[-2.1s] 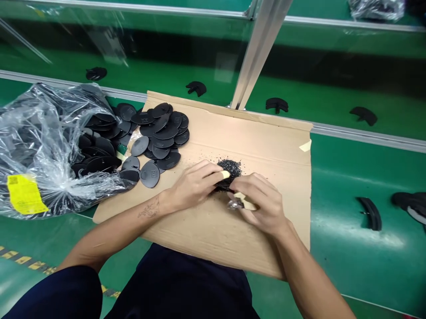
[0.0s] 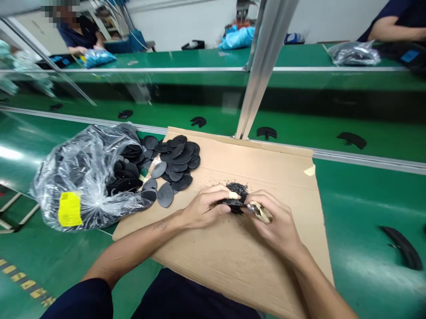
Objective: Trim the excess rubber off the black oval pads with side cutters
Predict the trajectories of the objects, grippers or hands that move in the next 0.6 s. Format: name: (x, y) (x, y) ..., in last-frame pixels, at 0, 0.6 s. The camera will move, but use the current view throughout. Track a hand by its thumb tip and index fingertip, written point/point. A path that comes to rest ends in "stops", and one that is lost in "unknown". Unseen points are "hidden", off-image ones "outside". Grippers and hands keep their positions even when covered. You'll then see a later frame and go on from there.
black oval pad: (232, 204) (202, 125)
left hand: (230, 203)/(239, 199) (197, 122)/(201, 122)
right hand: (247, 202)/(245, 206) (256, 201)/(246, 196)

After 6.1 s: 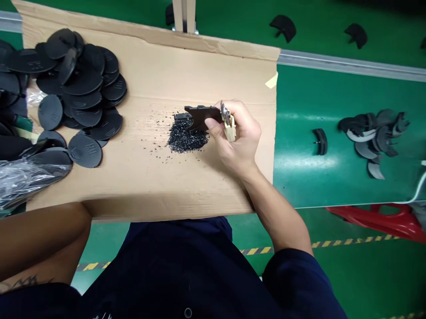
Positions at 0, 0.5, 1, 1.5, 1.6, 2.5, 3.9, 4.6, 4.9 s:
side cutters with cream handles: (228, 123) (229, 122) (234, 115) (233, 118) (233, 116) (236, 110) (228, 116) (221, 133) (221, 142)
black oval pad: (60, 43) (60, 43) (60, 43) (62, 29) (65, 30) (181, 123) (188, 121) (184, 131) (185, 137)
curved black rubber piece: (203, 116) (204, 116) (210, 108) (207, 111) (207, 111) (206, 114) (200, 117) (195, 127) hidden
right hand: (205, 116)/(205, 107) (206, 114)/(207, 108) (211, 108)/(213, 106) (211, 109)/(213, 109) (212, 109)/(213, 109) (202, 109)/(217, 116) (196, 119)/(209, 121) (200, 129)/(199, 130) (204, 136)/(195, 135)

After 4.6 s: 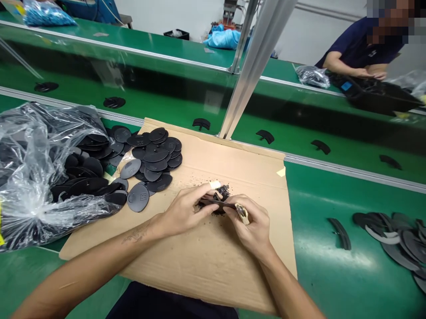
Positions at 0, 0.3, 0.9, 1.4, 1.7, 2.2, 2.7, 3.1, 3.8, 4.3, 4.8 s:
side cutters with cream handles: (242, 214) (242, 221) (241, 220) (240, 219) (239, 219) (239, 220) (240, 221) (237, 207) (231, 207) (230, 203) (230, 213)
black oval pad: (213, 203) (214, 208) (216, 211) (216, 211) (217, 213) (217, 213) (216, 214) (211, 208) (215, 208) (218, 209) (214, 205)
left hand: (218, 206)/(226, 191) (222, 215)/(227, 203) (220, 212)/(228, 200) (219, 209)/(226, 199) (219, 213)/(227, 200) (218, 213)/(227, 202) (220, 218)/(225, 205) (218, 212)/(219, 201) (219, 214)/(220, 205) (218, 210)/(222, 201) (212, 202)/(219, 198)
right hand: (226, 205)/(226, 207) (228, 211)/(224, 211) (226, 210)/(221, 209) (226, 210)/(221, 208) (225, 210)/(220, 209) (225, 212)/(219, 210) (225, 212)/(220, 211) (233, 201)/(225, 196) (232, 200)/(227, 200) (238, 198)/(229, 195) (224, 206)/(220, 205)

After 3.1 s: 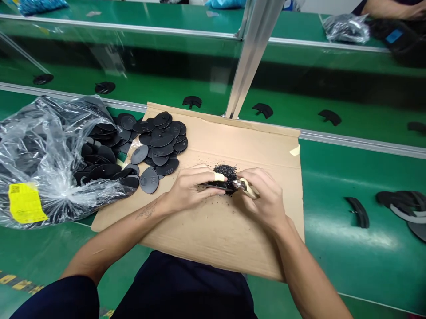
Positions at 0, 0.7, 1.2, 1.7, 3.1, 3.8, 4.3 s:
side cutters with cream handles: (246, 187) (240, 188) (239, 183) (238, 192) (245, 186) (253, 186) (257, 180)
black oval pad: (217, 186) (221, 187) (224, 188) (220, 183) (229, 187) (226, 183) (227, 136)
left hand: (226, 191)/(226, 181) (226, 193)/(227, 185) (226, 190)/(230, 181) (220, 182)/(226, 178) (221, 185)/(231, 181) (225, 182)/(228, 177) (222, 132)/(226, 133)
right hand: (241, 181)/(233, 177) (241, 180)/(236, 181) (247, 178)/(237, 176) (232, 186)/(228, 186) (248, 177)/(241, 182) (237, 182)/(240, 179) (251, 174)/(246, 170)

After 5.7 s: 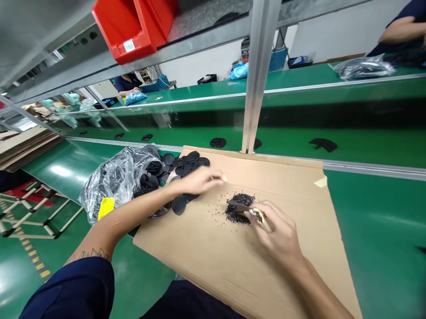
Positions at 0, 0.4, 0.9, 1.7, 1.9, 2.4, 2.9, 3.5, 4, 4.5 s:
side cutters with cream handles: (260, 218) (278, 206) (271, 205) (263, 208) (261, 209) (260, 210) (259, 221) (256, 227) stops
black oval pad: (192, 156) (196, 158) (246, 204) (229, 200) (228, 200) (227, 201) (225, 204) (223, 208) stops
curved black rubber piece: (240, 209) (266, 205) (256, 208) (235, 199) (234, 199) (233, 199) hidden hidden hidden hidden
left hand: (218, 182)/(220, 184) (193, 155)/(198, 156) (230, 197)/(241, 200) (233, 201)/(237, 188) (235, 200)/(236, 187) (235, 202)/(240, 194) (236, 213)/(243, 201) (237, 219)/(237, 211) (237, 217)/(238, 211) (238, 221)/(239, 211)
right hand: (251, 210)/(247, 209) (258, 198)/(263, 204) (249, 204)/(255, 207) (242, 204)/(245, 205) (240, 205)/(243, 204) (238, 207)/(242, 203) (244, 214)/(242, 211) (244, 220)/(238, 216) stops

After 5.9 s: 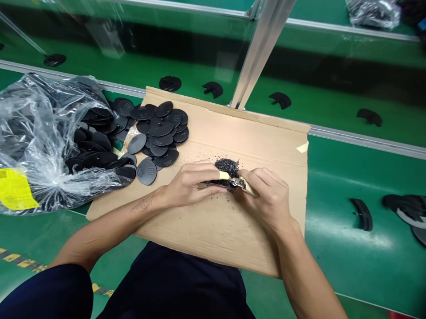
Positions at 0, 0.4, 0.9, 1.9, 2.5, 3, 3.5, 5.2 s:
side cutters with cream handles: (242, 183) (243, 183) (251, 185) (245, 184) (244, 185) (245, 181) (257, 182) (254, 181)
black oval pad: (220, 183) (218, 181) (218, 178) (226, 186) (227, 187) (226, 183) (228, 180) (114, 62)
left hand: (228, 192)/(230, 181) (227, 187)/(230, 175) (224, 177)/(224, 168) (218, 181)/(229, 178) (220, 182)/(230, 181) (222, 187)/(234, 178) (228, 183)/(230, 174) (158, 56)/(159, 57)
right hand: (243, 177)/(235, 175) (249, 178)/(239, 178) (234, 181)/(234, 175) (244, 178)/(235, 173) (247, 175)/(240, 175) (250, 177)/(239, 174) (235, 181)/(242, 174) (254, 176)/(246, 167)

